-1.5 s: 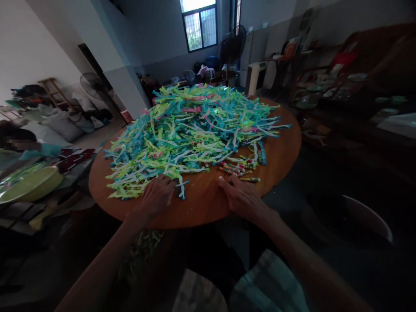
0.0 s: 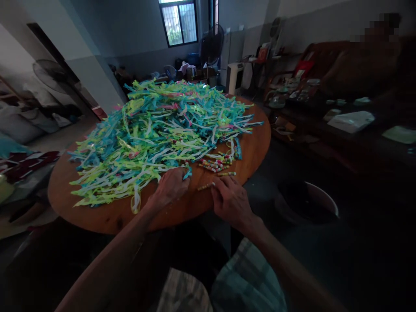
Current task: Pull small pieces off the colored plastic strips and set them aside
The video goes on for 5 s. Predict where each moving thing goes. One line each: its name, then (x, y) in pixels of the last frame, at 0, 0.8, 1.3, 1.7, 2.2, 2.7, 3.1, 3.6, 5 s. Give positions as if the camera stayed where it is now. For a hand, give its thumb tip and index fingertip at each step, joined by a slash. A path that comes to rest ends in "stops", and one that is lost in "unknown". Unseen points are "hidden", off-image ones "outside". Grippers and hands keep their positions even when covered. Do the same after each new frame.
blue and white plastic strip: (187, 173) (188, 195) (198, 183) (201, 180) (205, 186) (202, 190) (174, 205) hidden hidden
small patterned tube: (206, 186) (206, 185) (215, 182) (217, 177) (212, 183) (210, 188) (199, 204) hidden hidden
blue and white plastic strip: hidden (160, 184) (160, 184) (160, 184) (160, 184) (160, 184) (160, 184) (160, 184) (197, 186)
left hand: (187, 176)/(184, 181) (181, 194)/(185, 193) (196, 190)/(197, 186) (195, 184)/(196, 189) (200, 190)/(203, 193) (194, 192)/(199, 196) (183, 206)/(189, 213) (91, 232)/(91, 215) (188, 191)/(193, 192)
right hand: (213, 187)/(211, 182) (214, 197)/(206, 192) (213, 187)/(210, 184) (221, 180)/(216, 175) (215, 185)/(210, 184) (213, 189)/(206, 190) (203, 205)/(195, 206) (219, 180)/(223, 179) (207, 190)/(200, 188)

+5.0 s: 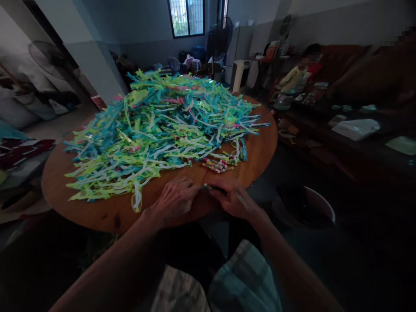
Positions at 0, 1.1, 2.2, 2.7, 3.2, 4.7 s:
blue and white plastic strip: (201, 187) (31, 248) hidden hidden hidden hidden
small patterned tube: (209, 187) (55, 231) hidden hidden hidden hidden
yellow-green and white plastic strip: (136, 198) (136, 198) (164, 201) (167, 204) (175, 195) (111, 214)
small patterned tube: hidden hidden (202, 179) (199, 182) (185, 189) (124, 207)
left hand: (191, 191)/(196, 193) (33, 256)/(42, 247) (166, 210)/(165, 195) (160, 207)/(167, 205) (168, 199)/(172, 200) (100, 229)/(111, 217)
right hand: (211, 192)/(204, 189) (214, 170)/(211, 165) (207, 194)/(198, 184) (205, 193)/(201, 194) (187, 192)/(180, 187) (198, 173)/(200, 171)

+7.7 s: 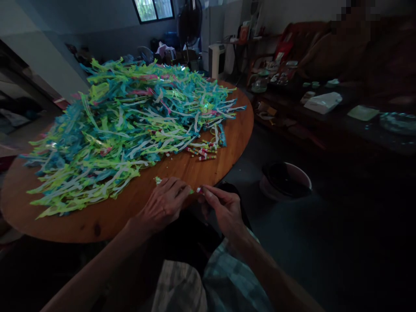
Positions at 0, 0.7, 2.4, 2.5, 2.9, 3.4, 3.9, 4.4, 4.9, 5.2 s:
pale green plastic strip: (176, 185) (191, 193) hidden hidden hidden hidden hidden hidden hidden hidden
shiny blue plastic strip: hidden hidden (149, 158) (147, 159) (157, 163) (152, 185) (176, 178) (180, 178) (178, 182) (178, 183)
small patterned tube: hidden hidden hidden hidden hidden (201, 154) (193, 166) (186, 175) (183, 179) (184, 180)
left hand: (182, 195)/(190, 192) (191, 197)/(193, 199) unknown
right hand: (205, 192)/(199, 190) (204, 195)/(199, 189) (162, 164)/(156, 161) (161, 163)/(155, 162) (174, 168)/(168, 166) (196, 173)/(193, 165) (199, 170)/(195, 170) (187, 177)/(183, 181) (186, 180)/(179, 181) (186, 182)/(180, 180)

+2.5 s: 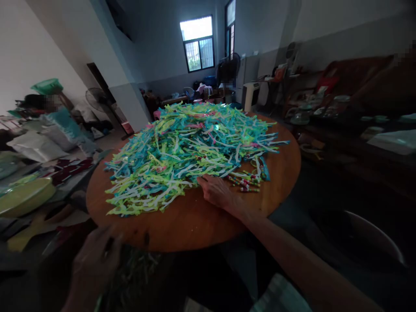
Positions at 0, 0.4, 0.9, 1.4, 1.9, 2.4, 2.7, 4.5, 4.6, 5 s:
shiny blue plastic strip: (194, 179) (207, 186) (199, 206) (218, 203) (224, 205) (222, 209) (223, 210) hidden hidden hidden
small patterned tube: hidden hidden (247, 184) (236, 195) (234, 203) (230, 207) (230, 209) hidden hidden hidden
teal plastic strip: hidden hidden hidden hidden hidden hidden hidden (251, 170) (247, 171) (256, 177)
left hand: (131, 233)/(132, 222) (198, 206)/(197, 199) (206, 199)/(206, 201) (215, 205)/(216, 208) (219, 210)/(223, 209) (219, 211)/(221, 212) (218, 211)/(220, 218) unknown
right hand: (206, 186)/(199, 184) (222, 194)/(217, 191) (242, 204)/(237, 194) (242, 200)/(237, 198) (237, 206)/(229, 209) (234, 209)/(224, 208) (233, 210)/(226, 207) (243, 183)/(245, 177) (242, 184)/(243, 179) (253, 183)/(257, 174)

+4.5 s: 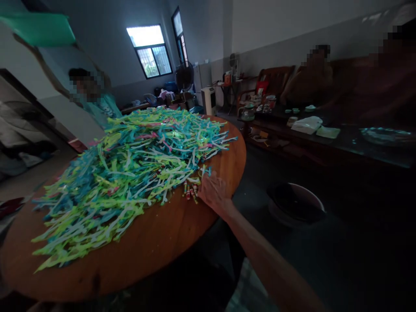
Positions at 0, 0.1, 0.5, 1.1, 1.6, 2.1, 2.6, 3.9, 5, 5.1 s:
teal plastic strip: (207, 172) (203, 173) (209, 178) (155, 212) (173, 218) (174, 219) (173, 223) hidden hidden hidden
small patterned tube: hidden hidden hidden (187, 201) (185, 209) (180, 217) (180, 220) hidden hidden hidden
lime green plastic strip: hidden hidden hidden hidden hidden hidden hidden (188, 183) (150, 237) (149, 226)
right hand: (202, 186)/(203, 179) (201, 186)/(202, 181) (206, 184)/(209, 175) (187, 206)/(188, 204) (189, 214)/(188, 214) (182, 219)/(179, 221) (183, 222)/(182, 229) (193, 183)/(193, 191) (187, 212)/(178, 206) (185, 214)/(175, 206)

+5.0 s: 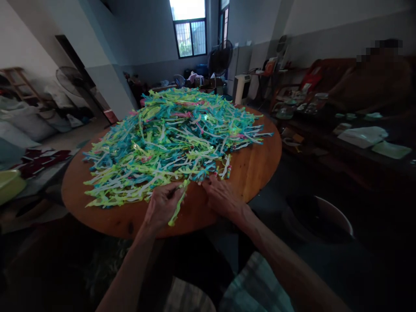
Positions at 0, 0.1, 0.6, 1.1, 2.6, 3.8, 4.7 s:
lime green plastic strip: (179, 204) (178, 195) (180, 194) (177, 200) (161, 215) hidden hidden
small patterned tube: hidden hidden (195, 182) (188, 194) (174, 211) hidden hidden
pale green and white plastic strip: hidden hidden hidden (225, 167) (225, 167) (231, 166) (241, 168)
small patterned tube: hidden hidden hidden hidden hidden (240, 169) (261, 170)
left hand: (185, 189)/(185, 198) (182, 191)/(185, 196) (175, 198)/(182, 196) (173, 205)/(179, 206) (152, 215)/(158, 214) (235, 166)/(228, 169) (236, 177)/(242, 179)
right hand: (211, 192)/(202, 185) (208, 194)/(199, 185) (201, 191)/(197, 190) (187, 196)/(185, 198) (194, 206)/(188, 202) (242, 177)/(240, 173) (263, 175)/(258, 173)

